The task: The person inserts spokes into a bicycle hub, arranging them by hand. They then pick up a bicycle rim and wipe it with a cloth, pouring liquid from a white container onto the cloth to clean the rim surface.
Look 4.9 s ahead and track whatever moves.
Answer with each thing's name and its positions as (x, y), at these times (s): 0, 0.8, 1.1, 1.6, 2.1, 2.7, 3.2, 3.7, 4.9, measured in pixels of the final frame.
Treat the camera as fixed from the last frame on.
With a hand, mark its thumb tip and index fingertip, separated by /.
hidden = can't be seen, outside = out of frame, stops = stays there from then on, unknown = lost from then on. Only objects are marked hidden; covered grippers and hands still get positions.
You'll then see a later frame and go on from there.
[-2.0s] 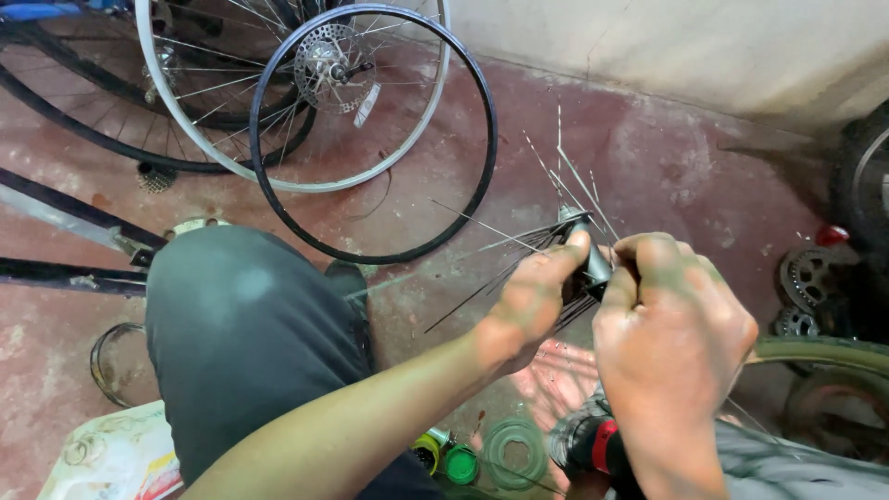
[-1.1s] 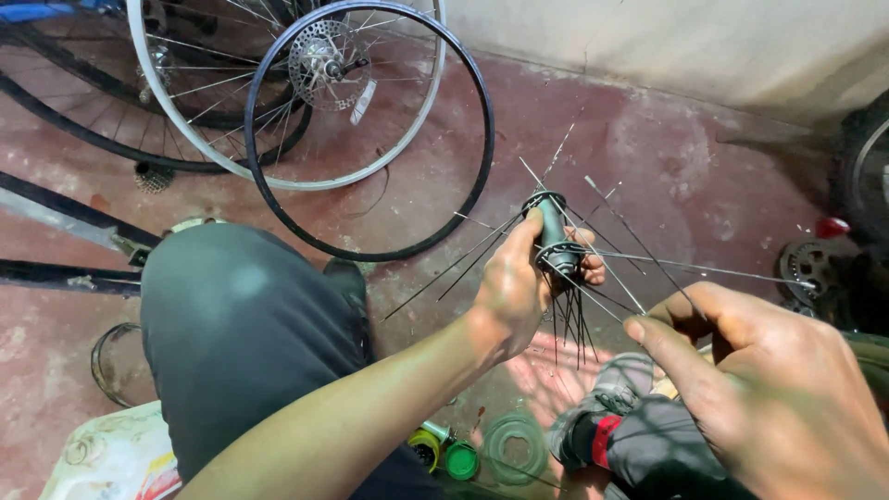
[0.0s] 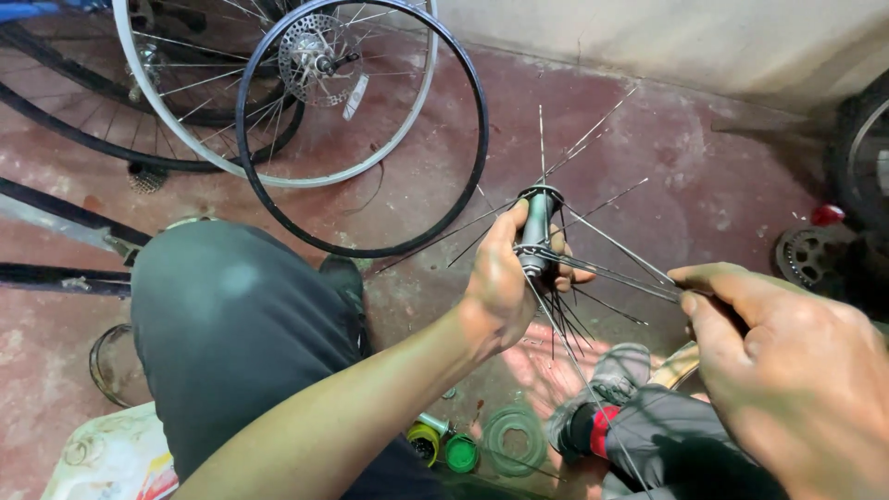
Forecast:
bicycle hub with spokes: (538, 229) (537, 235) (534, 233) (539, 237) (544, 240) (573, 252) (549, 236) (552, 237) (541, 234)
single metal spoke: (664, 276) (647, 290) (651, 293) (657, 261) (724, 259) (686, 272) (648, 286) (649, 297) (611, 291)
left hand: (516, 205)/(556, 217) (541, 220)/(555, 229) (533, 214)/(551, 226) (527, 215)/(554, 228) (532, 220)/(561, 246) (584, 264)/(595, 270) (554, 219)/(564, 246) (558, 226)/(574, 247) (505, 196)/(561, 241)
right hand: (702, 308)/(689, 284) (677, 319)/(668, 299) (685, 320)/(676, 302) (686, 280)/(672, 264) (753, 281)/(741, 280) (629, 282)/(614, 239) (679, 332)/(664, 288) (684, 339)/(672, 302) (628, 321)/(604, 310)

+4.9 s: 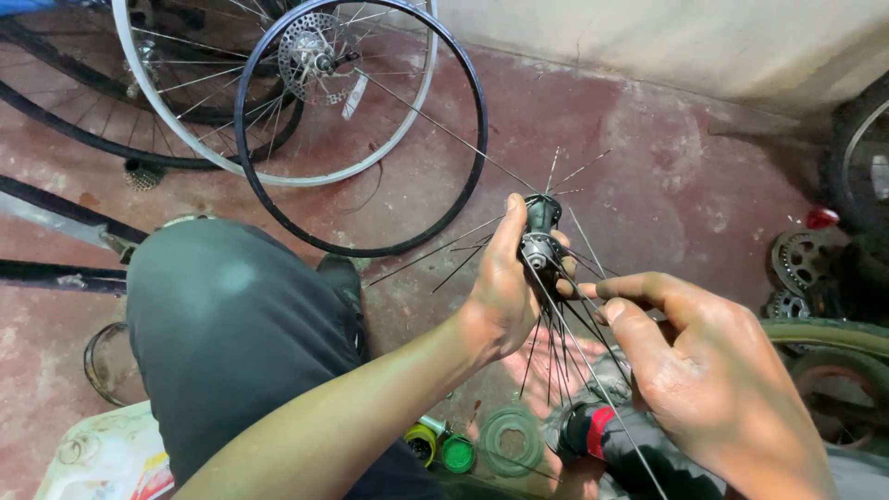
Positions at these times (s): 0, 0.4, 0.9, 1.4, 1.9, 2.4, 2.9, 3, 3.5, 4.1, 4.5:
bicycle hub with spokes: (539, 233) (542, 234) (544, 233) (544, 234) (546, 237) (535, 237) (535, 238) (535, 238) (550, 245) (560, 263) (571, 288)
single metal spoke: (608, 289) (600, 294) (602, 298) (592, 300) (595, 302) (599, 302) (595, 302) (594, 301) (584, 302) hidden hidden
left hand: (503, 195)/(558, 240) (510, 199)/(559, 240) (515, 201)/(562, 246) (519, 204)/(561, 246) (521, 208)/(563, 251) (504, 203)/(551, 244) (501, 203)/(555, 244) (503, 203)/(556, 242) (536, 218)/(566, 261) (545, 229)/(575, 278) (564, 258)/(592, 286)
right hand: (626, 317)/(602, 307) (620, 321)/(598, 308) (613, 333)/(600, 308) (603, 335)/(590, 321) (612, 335)/(601, 309) (615, 330)/(602, 309) (613, 323)/(598, 306) (613, 326)/(598, 310) (601, 325)/(588, 300) (621, 283)/(610, 269) (612, 242)/(606, 265)

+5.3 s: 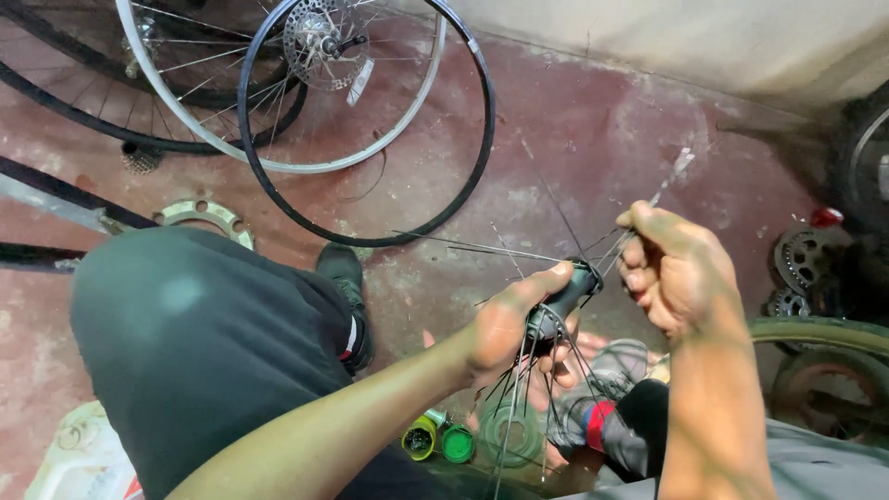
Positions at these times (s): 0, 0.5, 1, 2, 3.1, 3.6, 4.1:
bicycle hub with spokes: (564, 299) (551, 289) (548, 288) (538, 276) (543, 270) (531, 259) (538, 262)
left hand: (554, 263)/(561, 332) (542, 258)/(563, 302) (542, 277)/(557, 302) (528, 256)/(546, 295) (555, 265)/(546, 286) (551, 257)/(539, 275) (525, 247)/(535, 268)
right hand: (647, 209)/(632, 221) (648, 202)/(633, 211) (672, 207)/(653, 211) (720, 195)/(719, 186) (584, 229)/(575, 235) (560, 241)/(554, 281) (532, 252)/(541, 274)

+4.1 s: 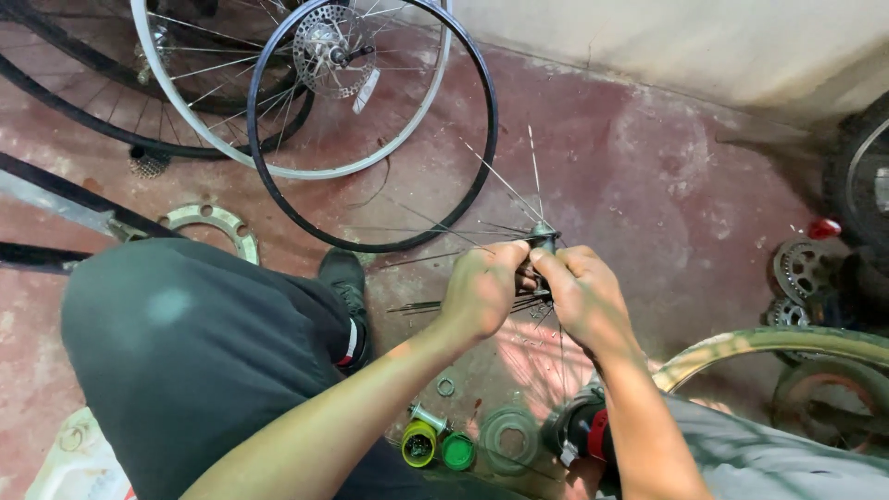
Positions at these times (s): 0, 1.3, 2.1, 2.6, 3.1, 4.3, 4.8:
bicycle hub with spokes: (543, 261) (563, 264) (564, 225) (549, 227) (539, 221) (527, 230) (545, 243)
left hand: (531, 246)/(540, 268) (563, 243)/(594, 201) (519, 228)/(510, 198) (517, 219)/(510, 208) (508, 210)/(498, 199) (497, 212)/(499, 178) (522, 211)/(526, 208)
right hand: (538, 251)/(546, 274) (609, 234)/(559, 234) (665, 204)/(546, 218) (590, 217)/(532, 226) (532, 264)/(524, 248) (542, 268)/(536, 265) (553, 293)/(544, 285)

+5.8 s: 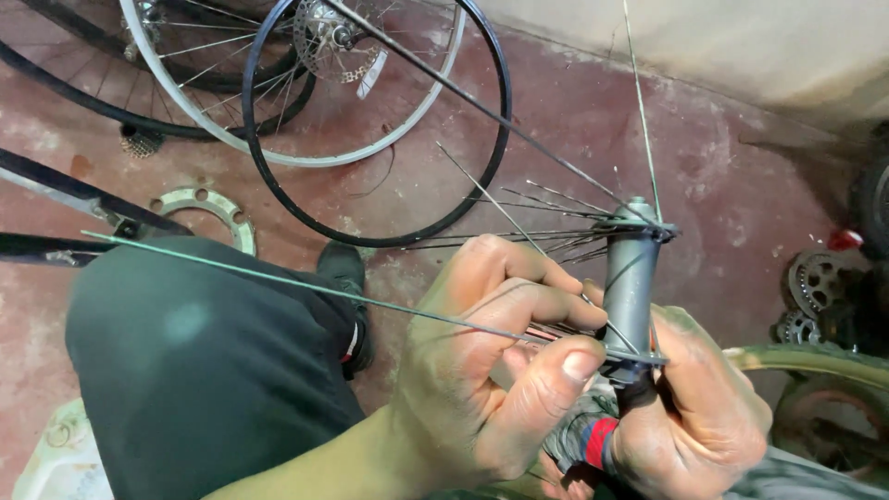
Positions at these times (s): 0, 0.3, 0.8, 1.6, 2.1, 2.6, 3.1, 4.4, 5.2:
bicycle hub with spokes: (631, 294) (594, 271) (560, 292) (563, 296) (570, 309) (574, 314) (572, 310) (577, 312) (559, 309)
left hand: (581, 360)/(593, 321) (559, 299)/(573, 289) (529, 259)/(548, 278) (534, 263)/(562, 258) (540, 266)/(570, 262) (542, 271)/(573, 270) (540, 266)/(570, 263) (532, 261)/(566, 261) (538, 266)/(571, 270)
right hand: (625, 387)/(615, 313) (604, 350)/(596, 303) (586, 342)/(589, 319) (602, 340)/(590, 322) (630, 352)/(589, 316) (632, 355)/(588, 320) (638, 354)/(603, 324) (611, 347)/(605, 327) (690, 363)/(691, 347)

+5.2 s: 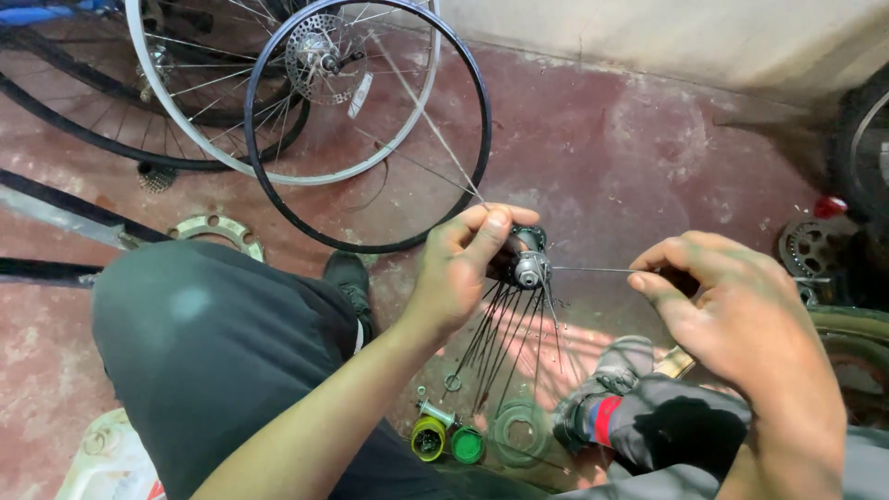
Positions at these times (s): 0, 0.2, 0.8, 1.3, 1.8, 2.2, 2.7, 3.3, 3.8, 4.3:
bicycle hub with spokes: (528, 258) (531, 282) (536, 304) (544, 313) (550, 298) (562, 294) (551, 304) (526, 313) (533, 299) (511, 253)
left hand: (502, 220)/(533, 223) (536, 247)/(560, 249) (557, 276)/(569, 283) (571, 301)/(572, 302) (569, 333)/(573, 284) (563, 327)/(547, 304) (535, 259)/(543, 225) (510, 212)/(538, 202) (508, 193)/(528, 185) (488, 160)/(492, 143)
right hand: (646, 289)/(646, 276) (631, 275)/(628, 261) (583, 259)/(616, 205) (574, 243)/(585, 246) (617, 216)/(623, 226) (606, 217)/(605, 221) (559, 238)/(563, 239) (518, 257)/(517, 275) (518, 242)/(519, 278) (495, 200)/(501, 236)

